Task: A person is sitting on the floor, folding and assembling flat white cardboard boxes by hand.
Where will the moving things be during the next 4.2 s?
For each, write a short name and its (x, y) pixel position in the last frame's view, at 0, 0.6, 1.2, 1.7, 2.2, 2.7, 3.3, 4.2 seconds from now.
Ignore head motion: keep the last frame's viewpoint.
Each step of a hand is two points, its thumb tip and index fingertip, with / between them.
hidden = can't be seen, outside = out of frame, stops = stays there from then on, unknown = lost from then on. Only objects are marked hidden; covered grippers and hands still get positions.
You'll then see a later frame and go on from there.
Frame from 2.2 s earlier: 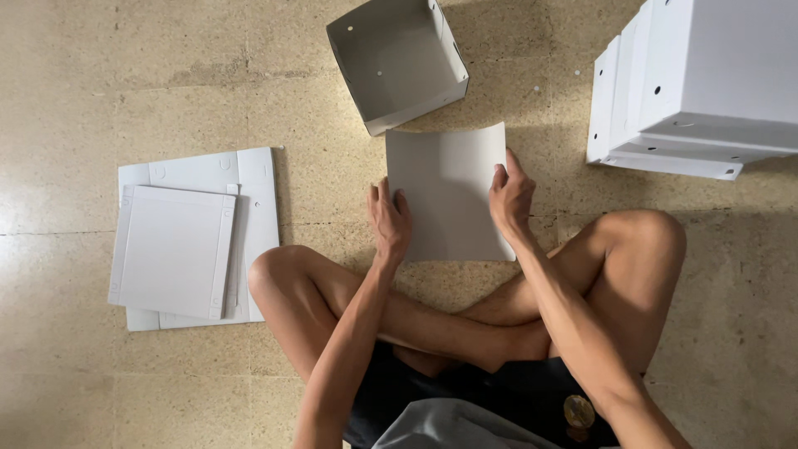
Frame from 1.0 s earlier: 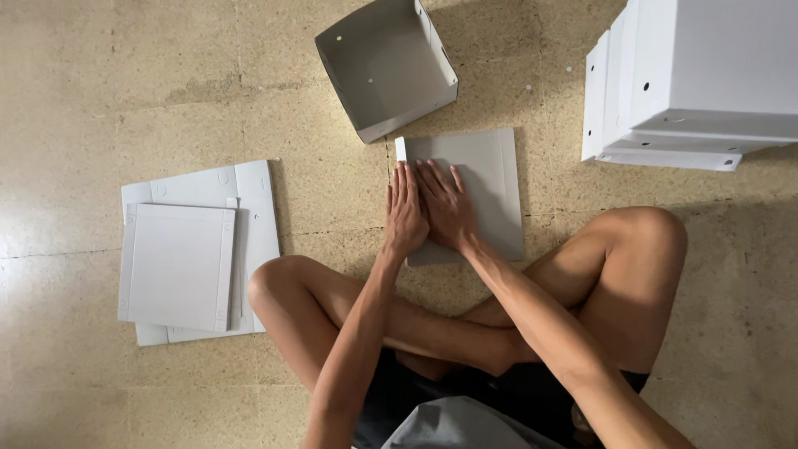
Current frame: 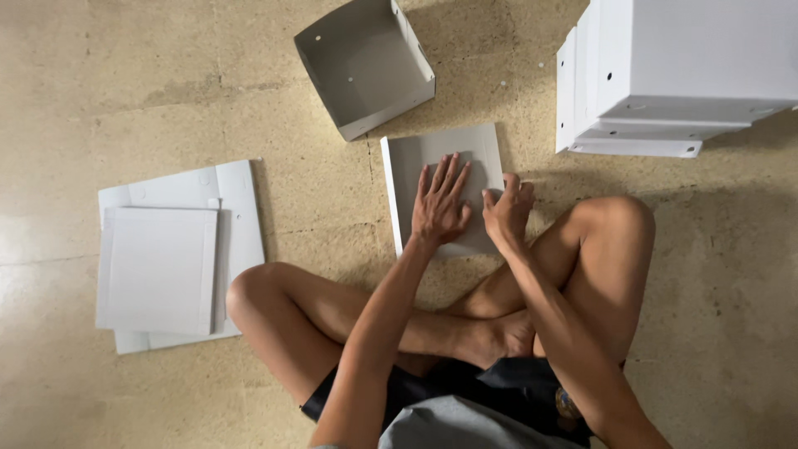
left hand: (467, 207)/(469, 163) (477, 200)/(484, 149) (485, 190)/(487, 153) (491, 198)/(487, 157) (481, 190)/(478, 172) (467, 183)/(465, 163) (454, 180)/(453, 161) (450, 180)/(448, 158)
right hand: (485, 193)/(506, 177) (493, 165)/(500, 162) (487, 178)/(485, 144) (501, 207)/(506, 207) (481, 193)/(487, 162) (468, 149)/(470, 124) (463, 207)/(484, 183) (469, 177)/(466, 149)

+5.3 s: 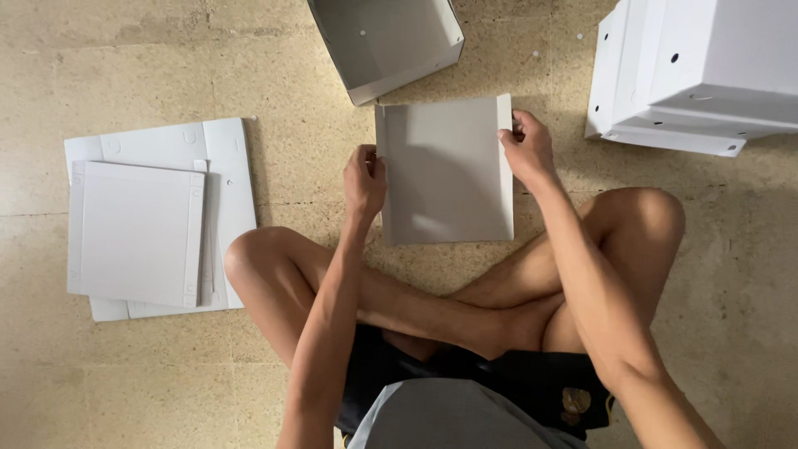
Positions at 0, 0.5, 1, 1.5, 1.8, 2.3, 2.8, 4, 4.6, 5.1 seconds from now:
grey-white cardboard box lid: (446, 171) (401, 190) (417, 186) (421, 180) stops
left hand: (380, 159)/(380, 152) (383, 146)/(392, 130) (457, 172)/(443, 130) (467, 175)/(459, 125) (466, 176)/(459, 124) (465, 179)/(460, 124) (464, 179)/(460, 124) (455, 168)/(458, 132) (447, 168)/(450, 149) (438, 163)/(433, 135)
right hand: (498, 131)/(505, 114) (457, 157)/(457, 161) (471, 159)/(483, 157) (474, 157)/(486, 156) (469, 130)/(479, 127) (468, 131)/(475, 119) (486, 191)/(493, 183) (452, 167)/(467, 129) (471, 150)/(460, 121) (466, 179)/(461, 145)

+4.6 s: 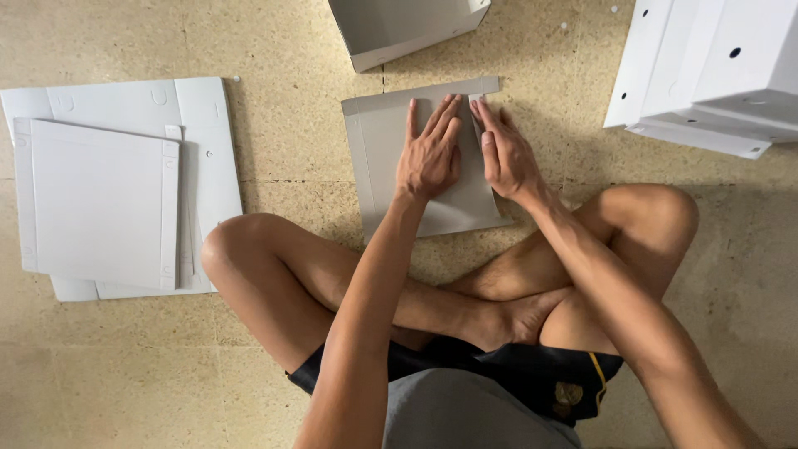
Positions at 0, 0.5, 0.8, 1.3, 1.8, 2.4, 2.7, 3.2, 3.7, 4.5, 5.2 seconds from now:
grey-white cardboard box lid: (423, 161) (422, 160) (421, 159) (423, 165) (427, 160) (447, 163) (451, 167) (452, 165) (451, 168) (454, 168) (459, 166)
left hand: (454, 150)/(460, 130) (444, 143)/(442, 112) (444, 142)/(441, 109) (443, 145)/(441, 119) (392, 168)/(344, 150) (395, 149)/(362, 137) (396, 150)/(383, 137) (396, 143)/(389, 139) (407, 165)/(391, 105) (459, 155)/(413, 111) (434, 161)/(418, 119)
right hand: (485, 134)/(475, 99) (475, 165)/(474, 126) (465, 132)/(465, 92) (468, 170)/(469, 130) (409, 163)/(410, 121) (429, 156)/(408, 106) (426, 156)/(407, 104) (419, 152)/(399, 102) (414, 153)/(398, 102) (437, 167)/(439, 127) (450, 164)/(452, 126)

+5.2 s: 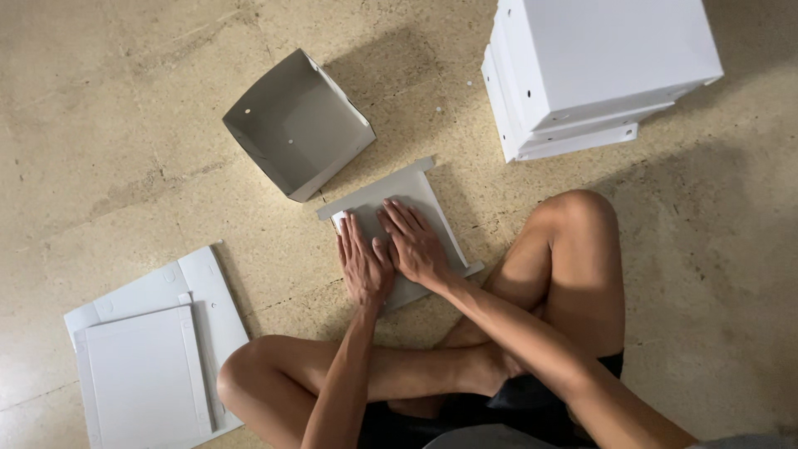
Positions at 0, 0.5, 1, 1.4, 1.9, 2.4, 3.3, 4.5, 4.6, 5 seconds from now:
grey-white cardboard box lid: (398, 238) (399, 237) (391, 238) (387, 235) (384, 237) (387, 237) (387, 235) (388, 256) (384, 256) (384, 269)
left hand: (376, 242)/(353, 217) (361, 238)/(341, 215) (361, 280)/(349, 275) (372, 316)/(354, 300) (366, 294)/(352, 290) (360, 291)/(353, 282) (348, 255)/(340, 244) (326, 251)/(328, 247) (319, 255)/(301, 247) (441, 228)/(421, 219)
right hand: (389, 240)/(377, 212) (390, 239)/(381, 213) (380, 242)/(372, 213) (378, 239)/(370, 211) (378, 239)/(370, 211) (380, 240)/(373, 211) (436, 214)/(435, 196) (427, 203)/(423, 179) (422, 206)/(420, 180) (436, 191)/(420, 189)

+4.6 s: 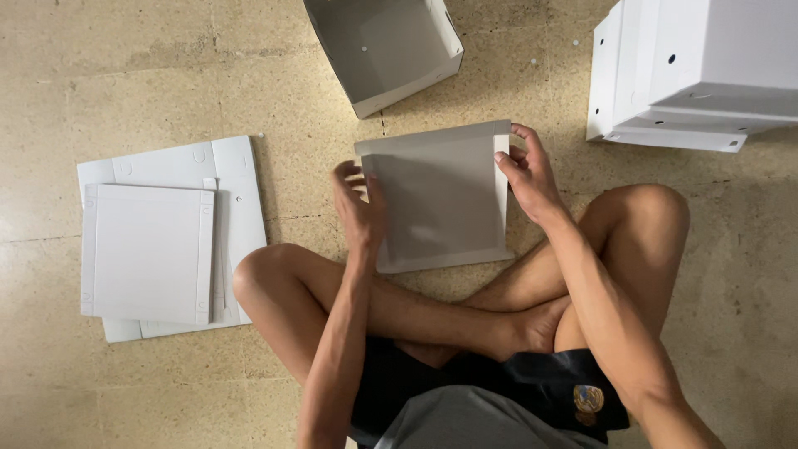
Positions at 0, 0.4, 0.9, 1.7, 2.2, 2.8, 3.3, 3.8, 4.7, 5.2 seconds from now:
grey-white cardboard box lid: (436, 198) (433, 211) (429, 213) (426, 210) (426, 211) (430, 210) (430, 212) stops
left hand: (370, 177)/(352, 164) (510, 184)/(488, 171) (488, 168)/(486, 166) (488, 172)/(487, 171) (487, 171)/(486, 171) (502, 186)/(499, 182) (504, 196)/(500, 187) (498, 191)/(493, 181) (493, 163)/(487, 164) (482, 172)/(481, 169)
right hand: (496, 156)/(502, 128) (517, 143)/(497, 139) (495, 152)/(493, 150) (508, 168)/(501, 164) (496, 179)/(493, 173) (498, 156)/(495, 147) (496, 146)/(489, 140) (493, 166)/(489, 155) (512, 161)/(506, 155) (497, 171)/(491, 176)

